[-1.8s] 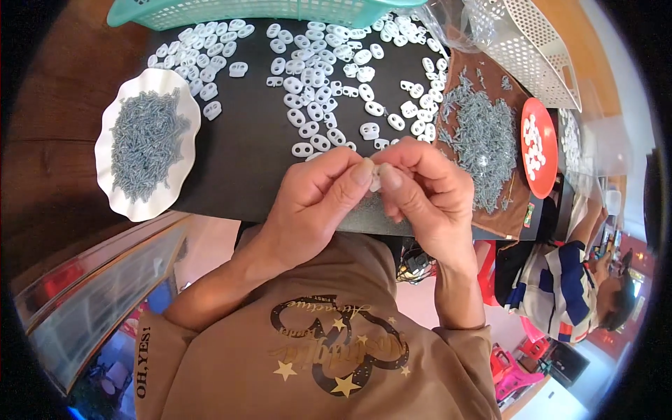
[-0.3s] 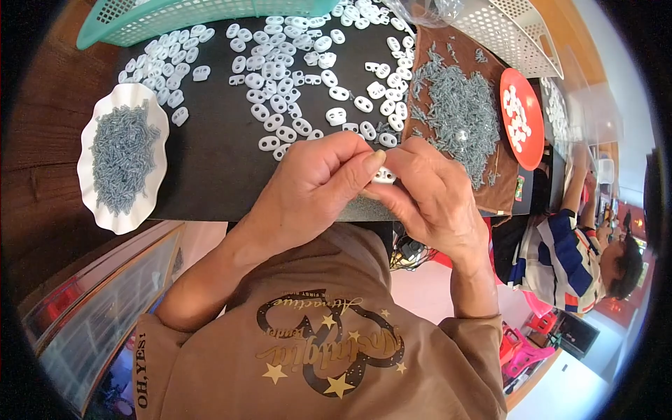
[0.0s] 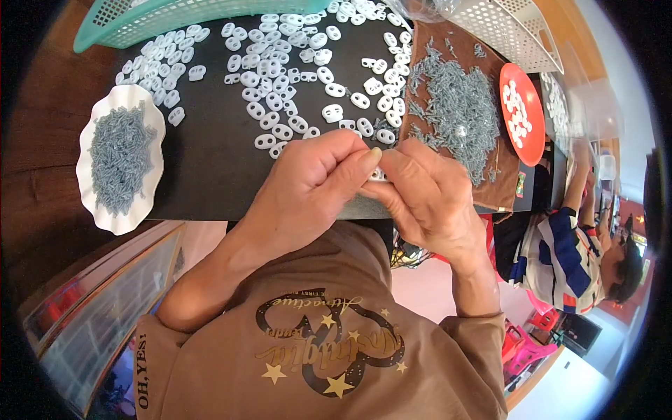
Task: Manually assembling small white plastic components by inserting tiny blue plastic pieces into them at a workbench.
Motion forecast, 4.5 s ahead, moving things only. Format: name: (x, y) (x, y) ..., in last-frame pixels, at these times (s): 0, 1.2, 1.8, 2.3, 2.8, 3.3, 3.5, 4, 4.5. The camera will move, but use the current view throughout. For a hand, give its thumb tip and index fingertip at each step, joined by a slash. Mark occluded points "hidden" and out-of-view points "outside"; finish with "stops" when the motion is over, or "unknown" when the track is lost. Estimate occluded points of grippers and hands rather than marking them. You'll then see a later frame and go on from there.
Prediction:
white two-hole cord lock: (378, 173) (503, 133) hidden hidden hidden hidden hidden hidden hidden
left hand: (374, 159)/(359, 181) (392, 166)/(387, 186) (373, 174)/(363, 188) (347, 175)/(334, 185) (340, 171)/(323, 186) (342, 169)/(331, 181) (311, 150)/(310, 163) (312, 119)/(338, 146) (363, 172)/(369, 181)
right hand: (371, 189)/(383, 164) (495, 138)/(505, 132) (434, 87)/(430, 69) (369, 64)/(349, 45) (349, 62)/(339, 52) (332, 65)/(322, 53) (331, 65)/(332, 57) (355, 157)/(342, 132) (432, 139)/(430, 128)

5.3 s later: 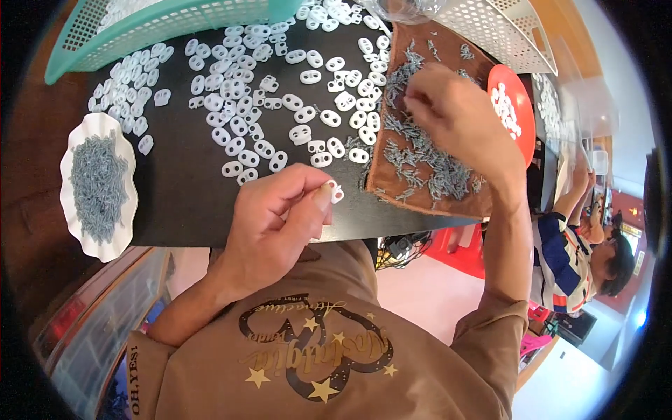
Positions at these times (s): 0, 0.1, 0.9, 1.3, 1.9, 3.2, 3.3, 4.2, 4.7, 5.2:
white cord lock plunger insert: (333, 192) (333, 183) (333, 175) (317, 183) (317, 183) (311, 182) (312, 183) (311, 183) stops
tiny blue-grey spring: hidden hidden (341, 169) (338, 174) (330, 176) (322, 176) stops
left hand: (324, 192)/(334, 199) (323, 185)/(335, 193) (319, 173)/(332, 187) (305, 183)/(320, 194) (305, 185)/(319, 195) (296, 184)/(313, 194) (298, 184)/(315, 193) (297, 188)/(313, 192) stops
right hand: (417, 98)/(422, 92) (421, 91)/(427, 90) (347, 166)/(348, 167) (345, 165)/(352, 168) (335, 169)/(346, 171) (325, 167)/(337, 171) (326, 167)/(337, 171) (324, 167)/(334, 172) (319, 170)/(329, 175) (324, 165)/(334, 170)

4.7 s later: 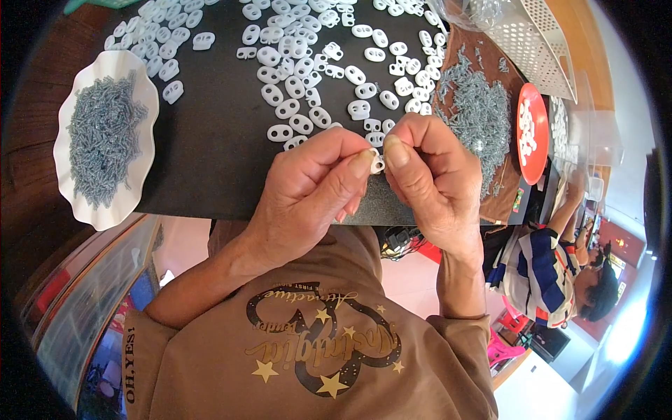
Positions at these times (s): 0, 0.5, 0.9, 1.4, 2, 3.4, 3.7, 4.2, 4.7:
left hand: (365, 160)/(374, 173) (363, 163)/(373, 174) (363, 163)/(373, 173) (359, 161)/(372, 167) (355, 154)/(366, 163) (351, 155)/(366, 155) (359, 156)/(372, 164) (360, 165)/(372, 173) (358, 164)/(372, 169)
right hand: (387, 150)/(392, 157) (392, 146)/(397, 153) (390, 147)/(396, 154) (384, 145)/(383, 149) (390, 159)/(395, 160) (409, 156)/(408, 157) (389, 153)/(390, 156) (399, 159)/(400, 163) (391, 159)/(398, 159)

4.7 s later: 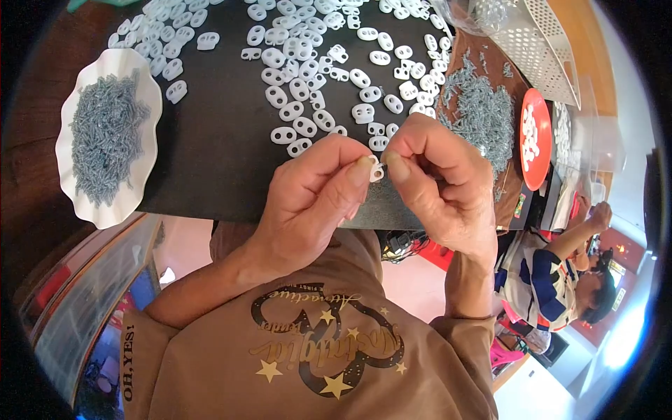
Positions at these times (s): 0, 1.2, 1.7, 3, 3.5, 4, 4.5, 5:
white cord lock plunger insert: (375, 169) (370, 166) (355, 176) (340, 161) (384, 192) (380, 186) (372, 177) (376, 175)
tiny blue-grey spring: (383, 164) (382, 163) (369, 168) hidden (396, 185) (389, 182) (382, 173) hidden
white oval cord lock shell: (371, 93) (371, 93) (371, 93) (383, 103) (411, 180) (401, 176) (392, 168) (387, 171)
left hand: (360, 168)/(374, 173) (355, 165)/(364, 176) (346, 179)/(353, 188) (327, 163)/(338, 175) (372, 191)/(376, 197) (370, 189)/(371, 196) (362, 179)/(361, 188) (364, 174)/(365, 186)
right hand: (393, 163)/(400, 163) (391, 164)/(384, 166) (405, 132)/(402, 138) (384, 100)/(389, 99) (418, 168)/(415, 175) (405, 169)/(409, 176) (395, 162)/(400, 168) (389, 162)/(391, 168)

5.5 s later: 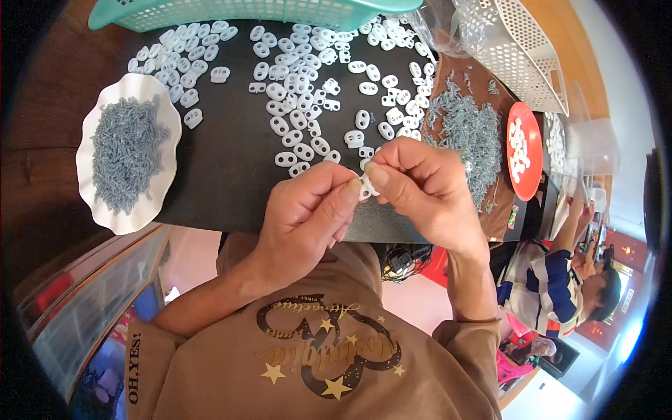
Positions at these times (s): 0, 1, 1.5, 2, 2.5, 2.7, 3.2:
white oval cord lock shell: (371, 184) (362, 190) (362, 192) (360, 190) (361, 194) hidden hidden
left hand: (354, 190)/(360, 201) (342, 170)/(354, 187) (347, 175)/(351, 189) (346, 178)/(348, 194) (347, 182)/(346, 197) (343, 188)/(343, 202) (317, 169)/(330, 183)
right hand: (374, 176)/(376, 184) (361, 203)/(361, 171) (344, 210)/(357, 174) (343, 206)/(363, 188) (351, 209)/(364, 186) (352, 211)/(363, 194) (336, 204)/(350, 186)

